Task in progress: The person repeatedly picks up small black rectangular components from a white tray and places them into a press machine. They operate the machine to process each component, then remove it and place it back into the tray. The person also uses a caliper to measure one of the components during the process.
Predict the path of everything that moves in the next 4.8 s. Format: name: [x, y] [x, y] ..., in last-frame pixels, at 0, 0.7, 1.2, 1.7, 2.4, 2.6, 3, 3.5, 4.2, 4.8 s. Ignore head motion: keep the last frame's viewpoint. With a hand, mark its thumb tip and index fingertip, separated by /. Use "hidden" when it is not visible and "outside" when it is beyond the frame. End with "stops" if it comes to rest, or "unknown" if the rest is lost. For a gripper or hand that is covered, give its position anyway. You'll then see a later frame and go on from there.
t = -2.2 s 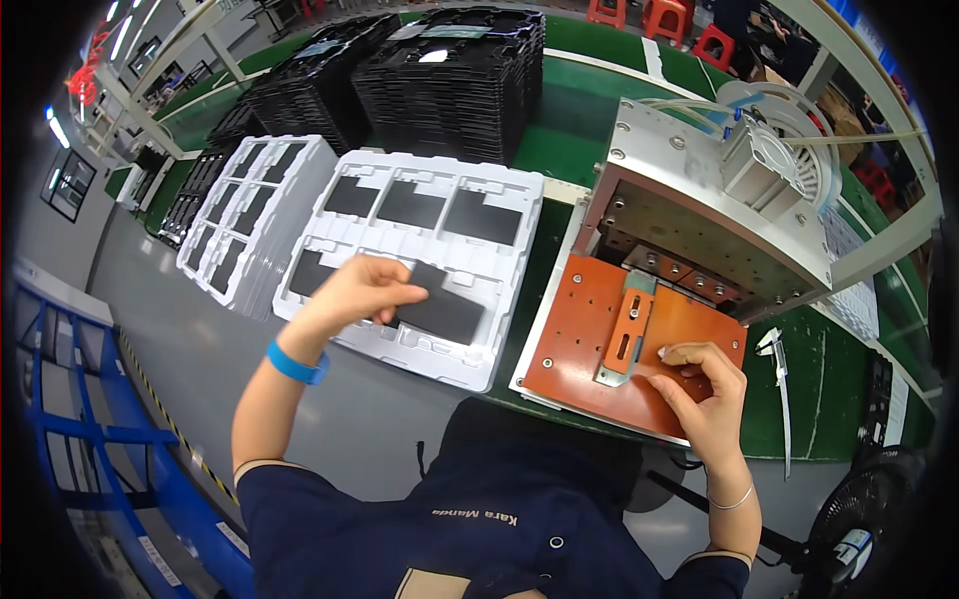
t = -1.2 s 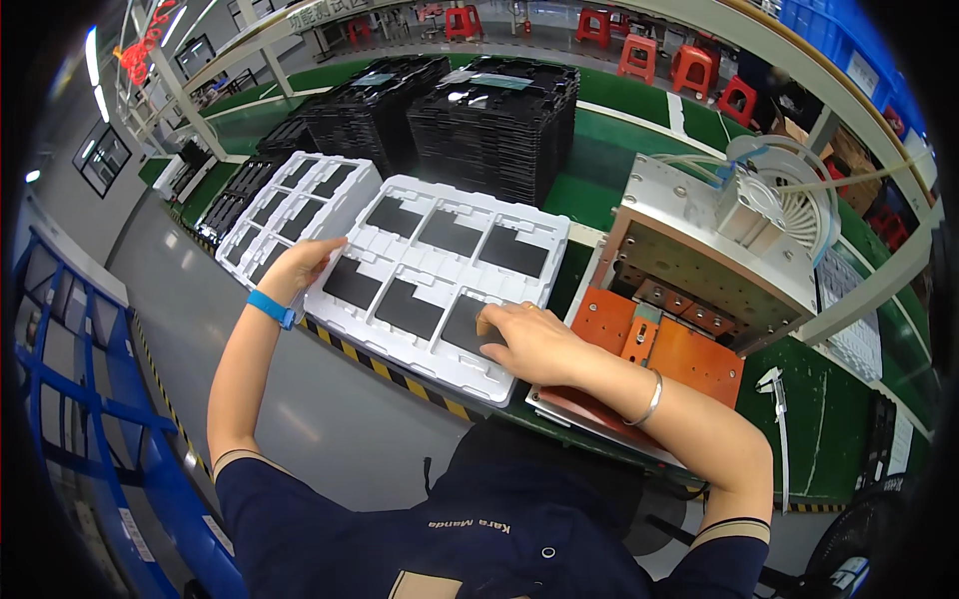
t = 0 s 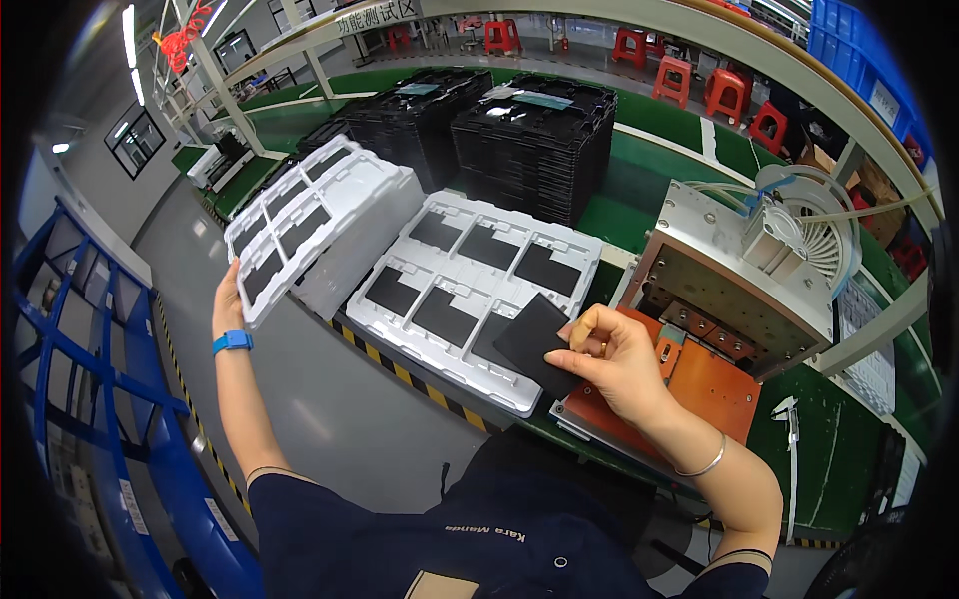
black L-shaped component: [539, 344] [532, 367] [558, 336] [578, 412] [657, 400] [654, 407] [656, 411] [654, 411] stops
white plastic tray: [294, 225] [318, 212] stops
silver digital caliper: [791, 439] [791, 439] [791, 439] [791, 439] [816, 460] [781, 460] [751, 452] stops
left hand: [241, 259]/[253, 255] [327, 258]/[321, 244] [448, 282]/[469, 302] [577, 456]/[582, 451] [667, 426]/[667, 425] [664, 435]/[662, 435] [665, 441]/[663, 437] [665, 440]/[664, 435] [661, 435]/[660, 431] [665, 432]/[665, 427]
right hand: [551, 359]/[576, 352] [545, 380]/[568, 374] [572, 353]/[592, 342] [765, 442]/[793, 417] [799, 487]/[821, 459] [760, 481]/[799, 448] [727, 471]/[763, 436] [727, 471]/[764, 437] [726, 478]/[765, 445] [721, 478]/[758, 443]

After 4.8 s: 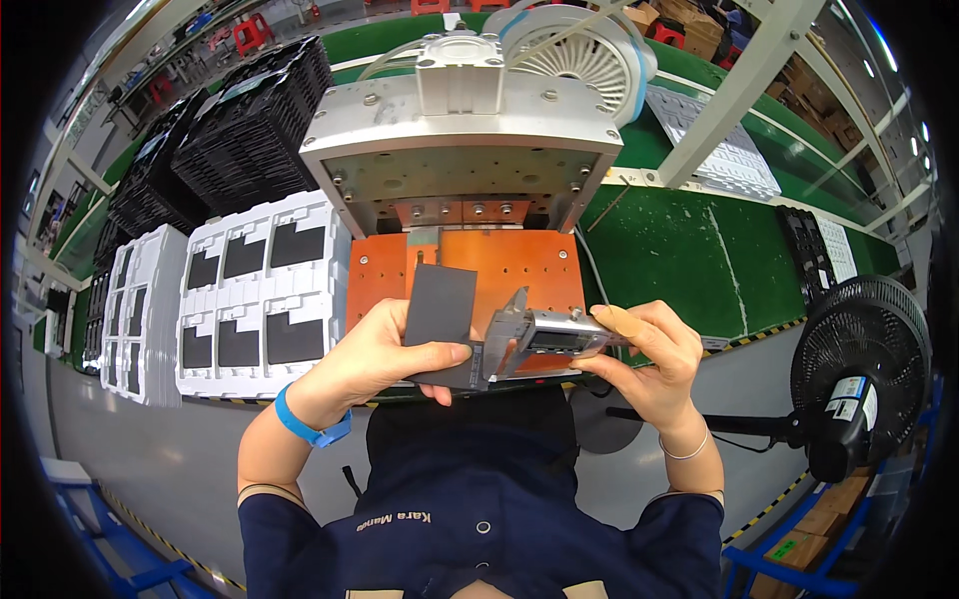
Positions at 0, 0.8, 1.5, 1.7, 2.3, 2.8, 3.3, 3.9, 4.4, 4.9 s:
black L-shaped component: [442, 323] [137, 251] [160, 243] [162, 250] [149, 260] stops
silver digital caliper: [574, 335] [695, 257] [682, 266] [669, 265] stops
black L-shaped component: [297, 244] [297, 244] [297, 244] [297, 244] [308, 244] [292, 247] [539, 312] [488, 307] [482, 301] [474, 303]
black L-shaped component: [202, 270] [202, 270] [202, 270] [202, 270] [204, 267] [229, 276] [253, 294] stops
left hand: [467, 350]/[475, 340] [140, 263]/[140, 261] [167, 238]/[158, 249] [164, 244]/[152, 251] [243, 239]/[235, 239] [253, 232]/[246, 245] [133, 289]/[134, 275] [128, 299]/[132, 285] [255, 269]/[262, 236] [446, 425]/[466, 340]
right hand: [576, 363]/[597, 308] [691, 258]/[706, 246] [684, 269]/[697, 256] [698, 259]/[709, 241] [322, 258]/[333, 224] [311, 254]/[302, 232] [568, 321]/[568, 289] [504, 297]/[487, 277] [491, 292]/[475, 255] [487, 301]/[474, 268]

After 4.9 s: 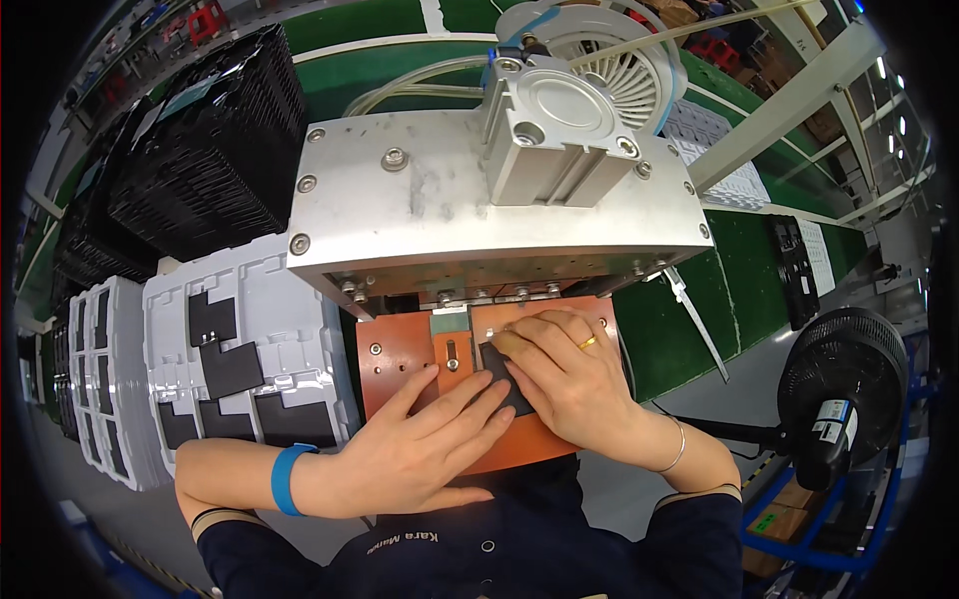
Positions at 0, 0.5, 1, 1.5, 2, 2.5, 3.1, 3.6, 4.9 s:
black L-shaped component: [508, 379] [502, 379] [516, 356] [552, 353] [541, 396] [541, 398] [528, 352] [531, 349] [509, 366]
left hand: [485, 497]/[498, 413] [482, 494]/[493, 413] [483, 480]/[496, 402] [533, 407]/[532, 369] [528, 445]/[529, 415] [526, 447]/[526, 423] [507, 396]/[511, 369] [489, 404]/[511, 390] [488, 396]/[495, 389]
right hand: [515, 366]/[502, 336] [510, 367]/[493, 333] [548, 403]/[556, 363] [563, 410]/[579, 352] [555, 407]/[538, 395] [550, 407]/[547, 405] [550, 407]/[545, 388] [558, 406]/[565, 394] [541, 417]/[549, 401]

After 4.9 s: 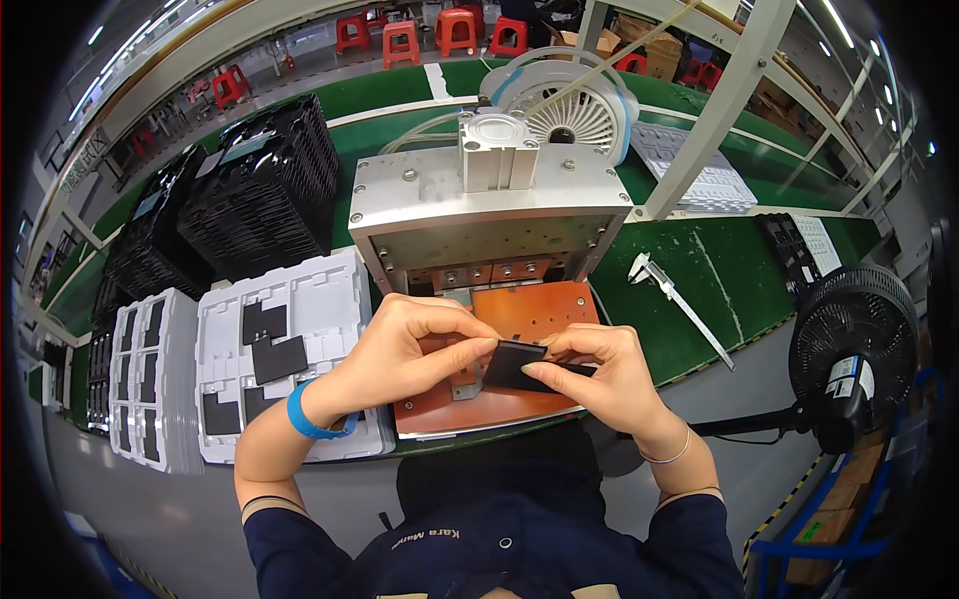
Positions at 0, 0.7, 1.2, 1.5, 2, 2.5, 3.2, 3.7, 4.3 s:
black L-shaped component: [520, 367] [511, 378] [506, 372] [500, 377] [509, 380] [516, 365] [504, 375] [501, 370] [507, 344]
left hand: [484, 345]/[490, 343] [477, 357]/[480, 352] [469, 354]/[470, 347] [462, 361]/[460, 356] [470, 362]/[470, 357] [478, 343]/[489, 332] [467, 353]/[471, 345] [465, 352]/[462, 343] [483, 343]/[481, 314]
right hand: [532, 372]/[540, 362] [523, 380]/[524, 367] [517, 375]/[521, 365] [513, 385]/[516, 373] [522, 383]/[526, 371] [528, 368]/[535, 357] [516, 377]/[523, 369] [511, 373]/[515, 357] [514, 353]/[524, 343]

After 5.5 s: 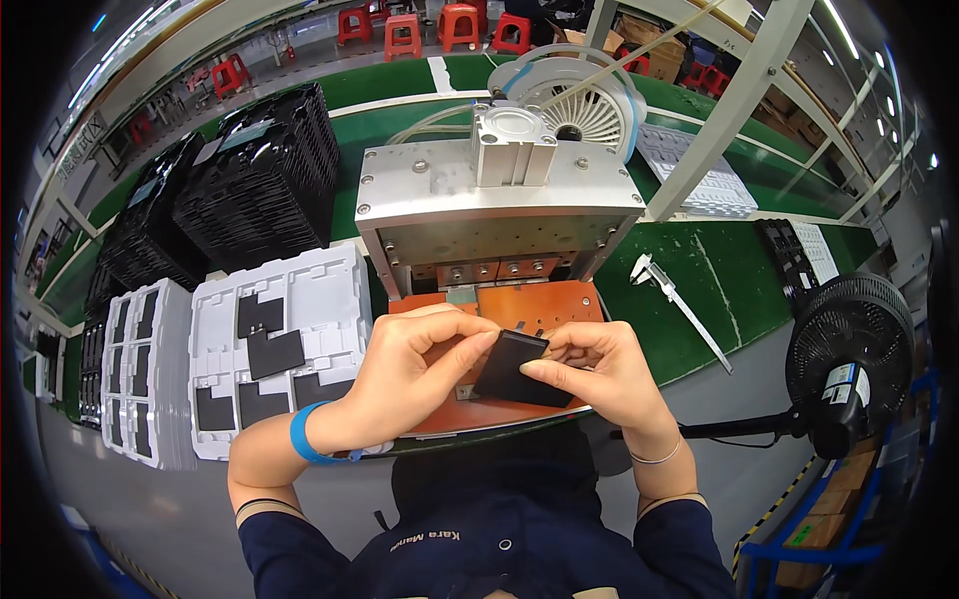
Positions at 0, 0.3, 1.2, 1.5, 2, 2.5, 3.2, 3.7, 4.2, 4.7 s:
black L-shaped component: [517, 370] [514, 367] [512, 363] [509, 369] [515, 361] [517, 354] [543, 359] [522, 361] [515, 364] [511, 331]
left hand: [489, 342]/[493, 332] [485, 341]/[486, 333] [474, 348]/[475, 340] [470, 353]/[472, 347] [486, 343]/[497, 319] [487, 343]/[501, 312] [507, 432]/[469, 438] [498, 473]/[512, 399] [497, 474]/[503, 404] [496, 461]/[501, 367]
right hand: [529, 369]/[530, 362] [524, 366]/[528, 360] [518, 367]/[529, 357] [519, 374]/[529, 364] [525, 363]/[533, 362] [520, 353]/[528, 351] [544, 352]/[552, 347] [531, 341]/[518, 324] [532, 362]/[527, 318] [535, 367]/[530, 331]

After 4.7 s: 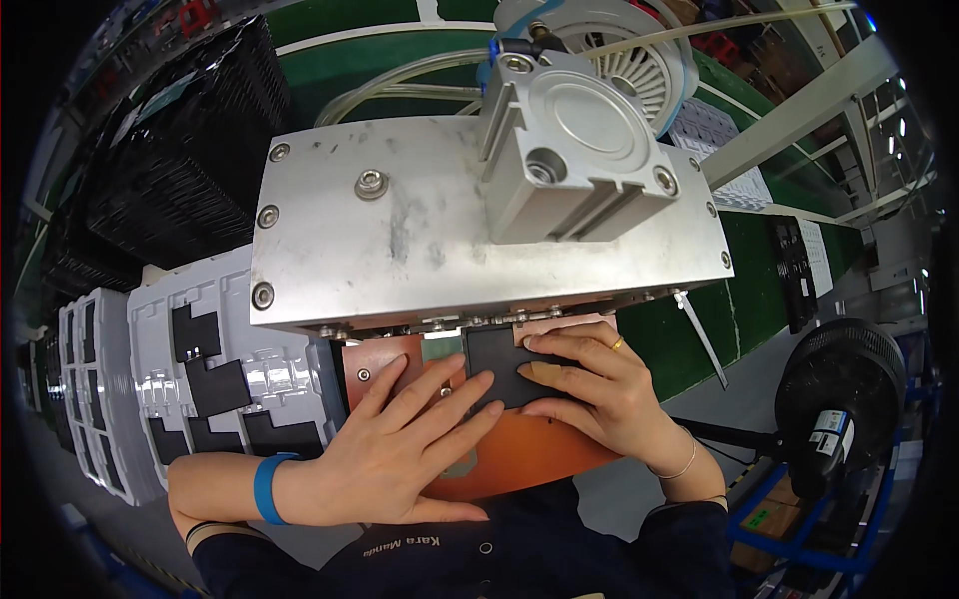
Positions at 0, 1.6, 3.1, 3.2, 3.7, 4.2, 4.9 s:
black L-shaped component: [505, 368] [526, 412] [528, 412] [528, 410] [519, 404] [520, 379] [460, 476]
left hand: [484, 523]/[491, 416] [484, 521]/[500, 428] [484, 517]/[499, 431] [485, 517]/[498, 430] [487, 511]/[500, 425] [483, 487]/[496, 409] [439, 482]/[412, 486]
right hand: [532, 415]/[530, 374] [539, 436]/[537, 382] [539, 437]/[537, 383] [538, 433]/[537, 382] [537, 425]/[538, 388] [543, 415]/[547, 384] [435, 441]/[430, 425]

